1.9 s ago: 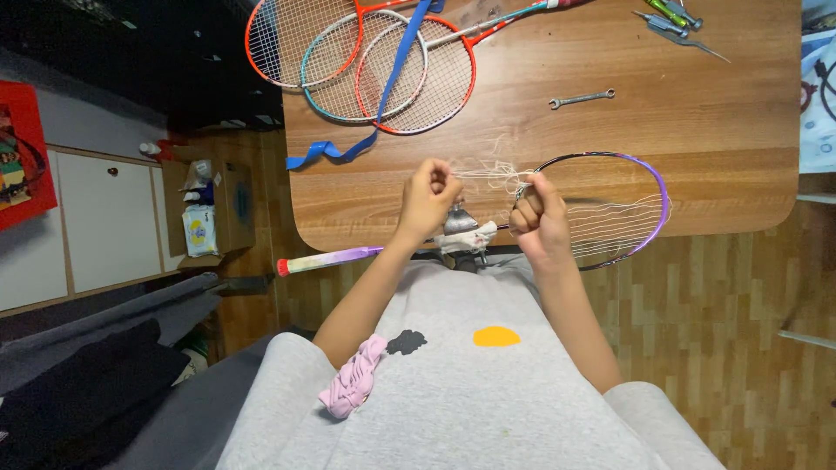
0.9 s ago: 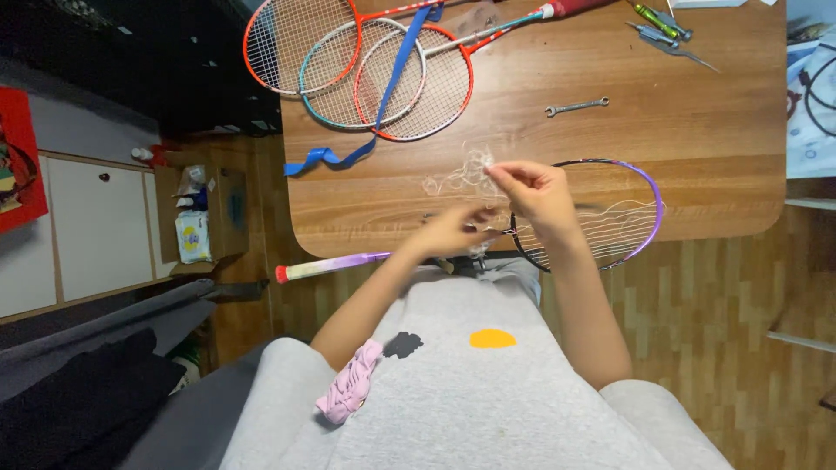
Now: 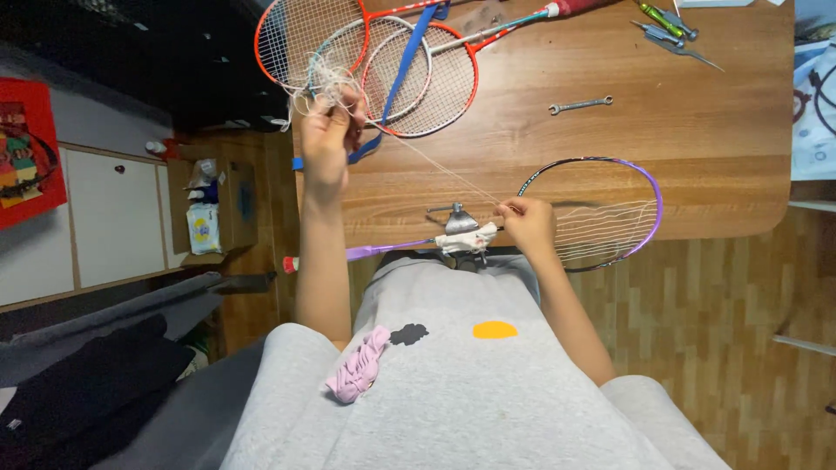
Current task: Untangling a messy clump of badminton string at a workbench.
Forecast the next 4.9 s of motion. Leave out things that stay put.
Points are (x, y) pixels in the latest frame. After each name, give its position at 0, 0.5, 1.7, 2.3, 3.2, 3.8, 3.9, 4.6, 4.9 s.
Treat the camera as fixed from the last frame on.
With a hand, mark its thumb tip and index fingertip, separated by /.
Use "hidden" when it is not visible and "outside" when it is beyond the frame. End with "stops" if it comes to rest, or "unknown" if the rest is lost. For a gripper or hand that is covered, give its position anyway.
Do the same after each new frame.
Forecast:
tangled white string clump: (327, 85) (409, 124) (393, 132) (391, 147) (410, 162) (444, 159) (450, 162) (488, 155) (460, 205)
left hand: (347, 101)/(358, 98) (418, 151)/(436, 151) (402, 159)/(434, 145) (417, 153)/(421, 127) (409, 151)/(442, 150) (440, 169)/(459, 159) (448, 169)/(466, 166) (450, 176)/(448, 164) (438, 169)/(447, 168)
right hand: (499, 207)/(498, 206) (478, 198)/(482, 192) (460, 192)/(499, 213) (471, 185)/(498, 203) (503, 171)/(511, 205) (510, 182)/(500, 181) (484, 186)/(482, 179) (486, 175)/(494, 171) (483, 215)/(477, 213)

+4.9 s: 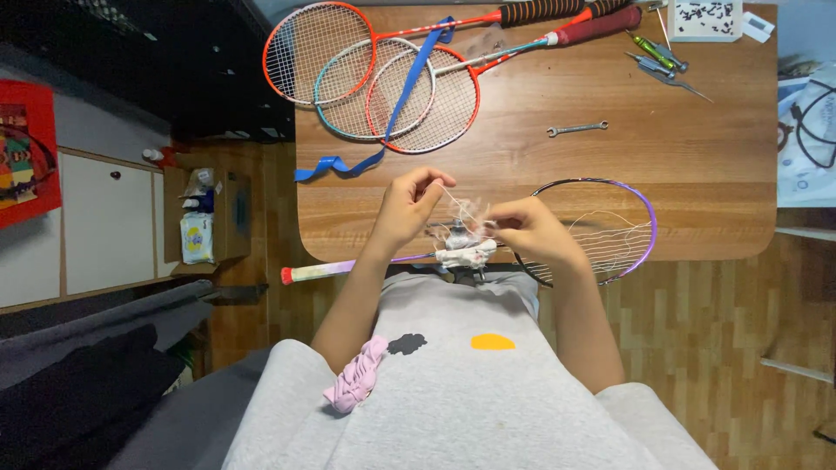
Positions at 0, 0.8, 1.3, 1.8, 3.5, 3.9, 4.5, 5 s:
tangled white string clump: (462, 219) (504, 174) (485, 192) (491, 184) (438, 162) (475, 152) (499, 156) (475, 175)
long loose white string: hidden hidden hidden hidden (699, 158) (691, 179) stops
left hand: (442, 184)/(450, 183) (472, 226)/(482, 224) (468, 210)/(480, 215) (465, 207)/(482, 198) (457, 186)/(464, 183) (497, 179)/(508, 183) (505, 199)/(488, 194) (471, 179)/(482, 177)
right hand: (484, 229)/(479, 227) (537, 176)/(522, 156) (521, 185)/(528, 177) (471, 214)/(466, 212) outside (508, 168)/(491, 167) (499, 165)/(499, 158) (491, 196)/(494, 167)

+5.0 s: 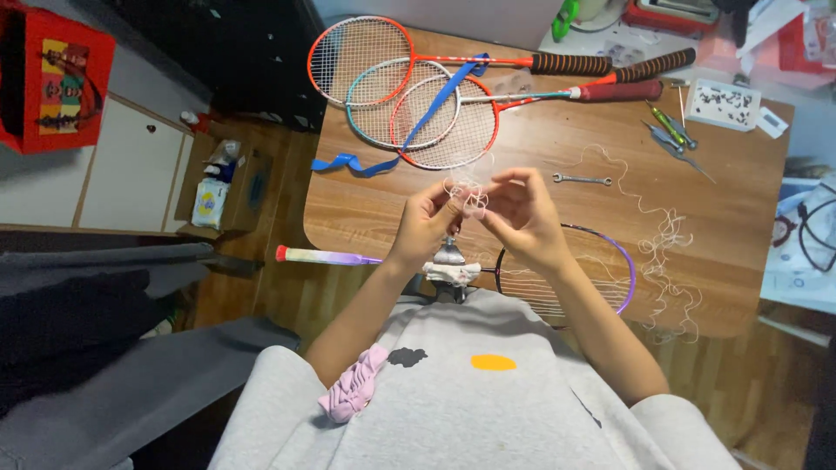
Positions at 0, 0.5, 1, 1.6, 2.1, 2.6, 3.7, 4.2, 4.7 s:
tangled white string clump: (468, 193) (467, 182) (482, 197) (484, 202) (471, 193) (528, 160) (499, 222) (505, 221) (453, 190)
left hand: (463, 196)/(475, 196) (445, 190)/(472, 184) (481, 224)/(493, 209) (478, 219)/(466, 217) (446, 202)/(445, 201) (455, 198)/(456, 201) (477, 224)/(475, 222) (453, 231)/(451, 232) (444, 203)/(450, 218)
right hand: (479, 215)/(486, 188) (499, 217)/(504, 186) (489, 217)/(498, 193) (496, 232)/(503, 222) (476, 227)/(470, 208) (526, 155)/(515, 172) (522, 192)/(515, 203) (585, 201)/(577, 201) (477, 234)/(467, 216)

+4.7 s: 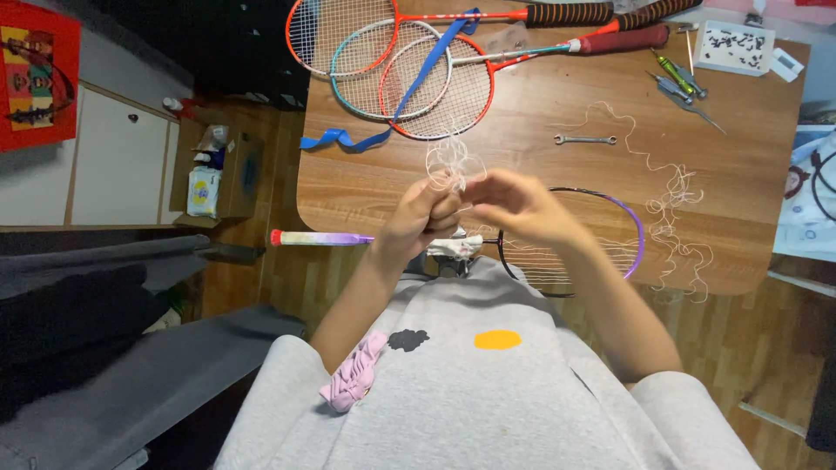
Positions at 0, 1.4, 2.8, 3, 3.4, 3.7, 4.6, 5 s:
tangled white string clump: (452, 164) (452, 191) (465, 194) (470, 195) (455, 186) (470, 190) (461, 183) (410, 174)
left hand: (443, 179)/(451, 194) (461, 199)/(460, 181) (467, 207)/(471, 199) (466, 203)/(472, 200) (466, 202)/(471, 185) (468, 208)/(466, 203) (406, 184)/(420, 189) (368, 166)/(358, 172)
right hand: (480, 210)/(468, 192) (482, 193)/(475, 185) (484, 195)/(479, 191) (487, 190)/(482, 191) (477, 195)/(475, 182) (475, 198)/(471, 191) (626, 113)/(612, 143) (686, 83)/(661, 57)

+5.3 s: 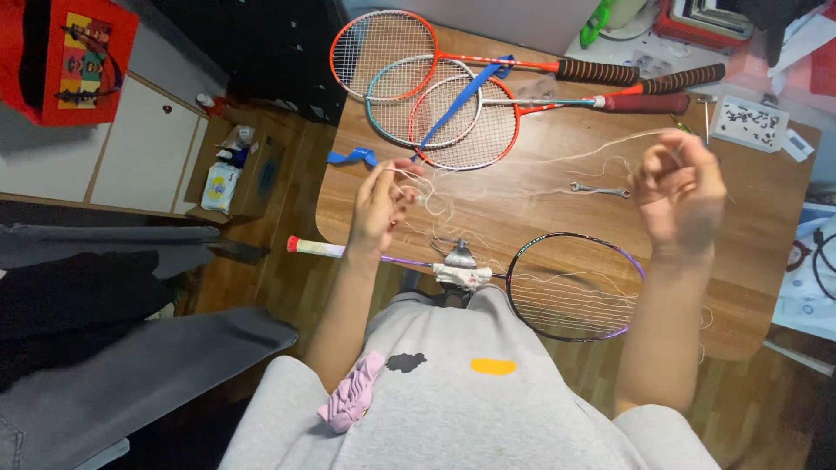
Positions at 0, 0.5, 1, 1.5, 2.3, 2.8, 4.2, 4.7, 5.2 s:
tangled white string clump: (428, 193) (387, 175) (351, 178) (367, 166) (363, 177) (498, 253) (472, 249) (482, 239) (497, 227)
left hand: (387, 167)/(402, 164) (327, 148)/(398, 160) (279, 150)/(334, 142) (295, 155)/(305, 160) (243, 140)/(217, 118) (499, 266)/(521, 237) (485, 264)/(482, 257) (466, 215)/(467, 222) (401, 183)/(424, 203)
right hand: (690, 137)/(669, 148) (431, 219)/(426, 223) (456, 211)/(456, 215) (491, 208)/(489, 215) (526, 230)/(523, 239) (508, 252)/(503, 253) (501, 258)/(499, 259) (555, 238)/(538, 240) (598, 241)/(612, 238)

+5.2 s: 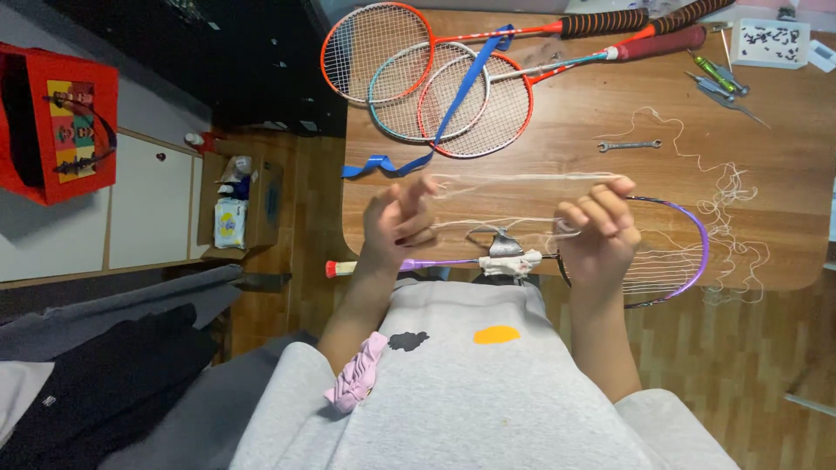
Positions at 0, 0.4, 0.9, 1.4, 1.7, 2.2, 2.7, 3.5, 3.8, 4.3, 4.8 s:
tangled white string clump: (503, 206) (517, 202) (647, 186) (574, 180) (553, 160) (532, 166) (516, 177) (477, 190) (475, 193) (477, 190) (487, 191)
left hand: (398, 182)/(425, 197) (374, 206)/(414, 161) (357, 234)/(389, 217) (384, 212)/(386, 210) (462, 203)/(448, 165) (489, 217)/(494, 191) (490, 214)/(494, 188) (470, 202)/(476, 199) (469, 204)/(477, 201) (474, 206)/(477, 198) (479, 206)/(480, 198)
right hand: (611, 199)/(625, 194) (669, 181)/(659, 195) (653, 177)/(647, 181) (634, 163)/(624, 176) (599, 155)/(592, 170) (575, 166)/(552, 174) (546, 172)/(525, 174) (491, 216)/(482, 185) (486, 216)/(493, 201) (486, 211)/(487, 212) (496, 211)/(496, 213)

